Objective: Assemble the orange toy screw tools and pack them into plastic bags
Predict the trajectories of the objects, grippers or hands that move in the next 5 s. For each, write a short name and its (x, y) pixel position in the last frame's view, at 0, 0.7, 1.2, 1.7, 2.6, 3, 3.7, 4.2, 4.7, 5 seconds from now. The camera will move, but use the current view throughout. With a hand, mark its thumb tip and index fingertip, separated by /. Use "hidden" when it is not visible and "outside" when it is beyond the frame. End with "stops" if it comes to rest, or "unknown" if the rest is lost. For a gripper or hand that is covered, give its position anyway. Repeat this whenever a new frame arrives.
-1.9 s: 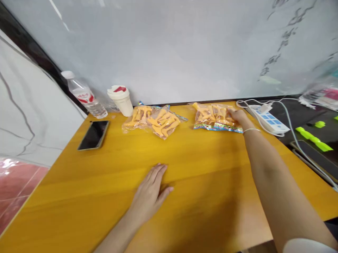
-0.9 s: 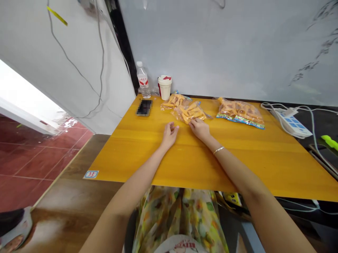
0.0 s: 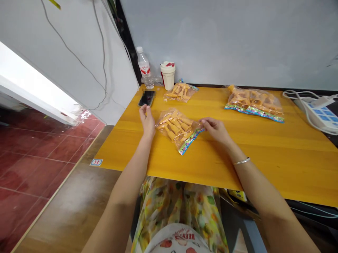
clear plastic bag with colorful header: (178, 129) (172, 144) (177, 145) (182, 141) (182, 138) (182, 137) (183, 137) (189, 130) stops
left hand: (148, 107)/(148, 106) (168, 117)/(166, 117) (172, 130)/(166, 133) (173, 127)/(173, 129) (176, 119)/(176, 120) (177, 119)/(176, 120) (176, 117)/(176, 119) (166, 114)/(163, 116) (171, 120)/(170, 122) (168, 118)/(168, 120)
right hand: (200, 123)/(198, 125) (199, 123)/(197, 122) (198, 128)/(199, 132) (204, 120)/(204, 123) (195, 130)/(190, 127) (194, 131)/(187, 126) (190, 135)/(186, 122) (196, 127)/(195, 116) (195, 130)/(196, 116) (195, 130)/(197, 117)

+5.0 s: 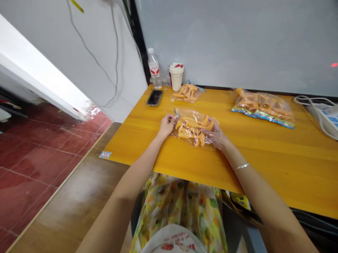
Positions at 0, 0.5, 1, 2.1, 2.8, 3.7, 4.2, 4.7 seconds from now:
clear plastic bag with colorful header: (194, 129) (191, 128) (192, 127) (190, 129) (191, 126) (159, 101) (193, 93) (203, 98)
orange T-handled corkscrew: hidden hidden hidden hidden hidden (212, 133) (211, 149) (211, 149)
orange corkscrew sheath: hidden hidden hidden hidden hidden (198, 129) (198, 138) (198, 138)
left hand: (175, 118)/(175, 120) (176, 118)/(176, 121) (176, 119)/(176, 121) (176, 119)/(176, 121) (176, 119)/(176, 121) (129, 107)/(132, 112) (175, 94)/(173, 93) (185, 109)/(180, 104)
right hand: (201, 131)/(204, 118) (200, 131)/(202, 118) (200, 130)/(202, 118) (200, 129)/(203, 118) (201, 129)/(204, 118) (211, 124)/(217, 113) (219, 119)/(223, 114) (218, 122)/(216, 120)

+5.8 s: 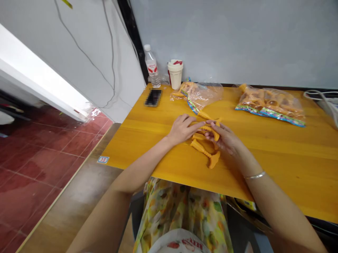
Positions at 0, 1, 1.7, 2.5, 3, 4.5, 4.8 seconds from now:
orange T-handled corkscrew: (212, 131) (238, 125) (239, 125) (238, 124) stops
orange T-handled corkscrew: (213, 121) (213, 121) (213, 121) (215, 124) (213, 129) (208, 143) (204, 139)
orange corkscrew sheath: hidden (176, 127) (180, 120) stops
orange corkscrew sheath: (204, 115) (204, 115) (204, 115) (208, 117) (202, 124) (186, 139) (184, 136)
left hand: (199, 129)/(202, 123) (187, 121)/(191, 124) (161, 103)/(153, 95) (188, 122)/(189, 112) (195, 124)/(202, 116) (192, 148)/(186, 144) (192, 143)/(188, 141)
right hand: (210, 124)/(206, 123) (224, 130)/(223, 132) (226, 125)/(229, 126) (214, 124)/(216, 125) (205, 126)/(207, 126) (202, 147)/(197, 154) (192, 157)/(193, 151)

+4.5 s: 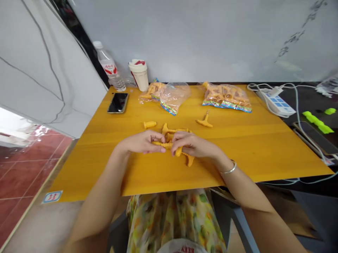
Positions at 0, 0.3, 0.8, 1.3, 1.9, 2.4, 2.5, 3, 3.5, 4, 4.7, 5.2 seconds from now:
orange T-handled corkscrew: (175, 147) (169, 143) (161, 134) (204, 123) (199, 122) stops
orange T-handled corkscrew: (167, 130) (167, 130) (167, 130) (167, 130) (167, 130) (167, 130) (167, 130) (170, 111) (158, 123) (173, 134) (174, 135) (190, 120)
orange corkscrew sheath: (157, 144) (154, 142) (132, 122) (152, 130) stops
orange corkscrew sheath: (183, 131) (183, 131) (183, 131) (183, 131) (183, 131) (183, 131) (183, 131) (188, 119) (171, 113) (165, 134) (164, 139) (146, 125)
left hand: (166, 152)/(160, 149) (166, 146)/(162, 145) (144, 118)/(143, 122) (155, 131)/(159, 125) (156, 132)/(159, 124) (160, 133)/(160, 125) (162, 133)/(161, 124) (165, 128)/(166, 123) (166, 129)/(168, 125) (169, 135)/(169, 131) (168, 140)/(173, 137) (148, 125)/(153, 117)
right hand: (176, 148)/(172, 157) (168, 161)/(168, 154) (193, 126)/(182, 127) (204, 118)/(205, 116) (197, 121)/(198, 114) (195, 118)/(193, 110) (186, 125)/(183, 118) (184, 121)/(184, 114) (178, 125)/(176, 120) (173, 138)/(172, 138) (183, 124)/(172, 136) (191, 117)/(191, 121)

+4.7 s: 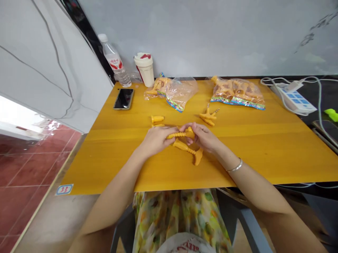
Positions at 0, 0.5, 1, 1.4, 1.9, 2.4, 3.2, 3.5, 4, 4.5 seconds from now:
orange T-handled corkscrew: (186, 134) (202, 116) (203, 119) (210, 123) stops
orange T-handled corkscrew: (194, 138) (194, 138) (194, 138) (194, 136) (186, 137) (191, 130) (203, 116) (198, 122) (195, 121) (195, 121)
orange T-handled corkscrew: (196, 155) (196, 155) (196, 155) (196, 155) (196, 155) (196, 155) (196, 155) (196, 155) (194, 144) (184, 143)
orange corkscrew sheath: (171, 136) (153, 122) (147, 123) stops
orange corkscrew sheath: (179, 135) (179, 135) (179, 135) (182, 131) (172, 129) (170, 132) (148, 116) (139, 119) (139, 122) (139, 122)
orange corkscrew sheath: (180, 145) (180, 145) (180, 145) (180, 145) (180, 145) (180, 145) (180, 145) (180, 145) (178, 135) (168, 139)
left hand: (175, 137)/(180, 135) (155, 122)/(159, 113) (148, 126)/(151, 121) (149, 121)/(153, 109) (164, 126)/(173, 121) (175, 132)/(170, 128) (150, 118)/(151, 110) (137, 122)/(138, 114) (171, 133)/(176, 120) (172, 141)/(166, 136)
right hand: (192, 121)/(180, 134) (199, 114)/(199, 119) (200, 119)/(201, 118) (186, 134)/(190, 131) (182, 132)/(181, 129) (187, 132)/(184, 127) (202, 119)/(200, 116) (195, 124)/(198, 118) (184, 144)/(188, 144) (184, 146)/(183, 144)

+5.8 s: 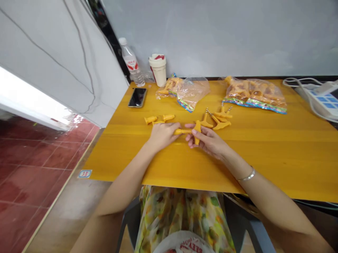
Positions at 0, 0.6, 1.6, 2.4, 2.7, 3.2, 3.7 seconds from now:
orange T-handled corkscrew: (223, 114) hidden hidden (217, 117) (214, 119) (206, 118) (207, 116)
orange T-handled corkscrew: (195, 132) (204, 122) (205, 123) (202, 129) (206, 133) hidden hidden
orange corkscrew sheath: (178, 131) (172, 126) (171, 131) stops
left hand: (180, 131)/(178, 129) (176, 129)/(173, 123) (177, 132)/(176, 120) (201, 149)/(203, 135) (213, 163)/(215, 145) (222, 163)/(222, 140) (218, 150)/(217, 129)
right hand: (193, 129)/(187, 128) (205, 124)/(207, 115) (216, 116)/(215, 111) (224, 117)/(221, 112) (216, 118)/(210, 115) (212, 115)/(206, 110) (219, 109)/(213, 104)

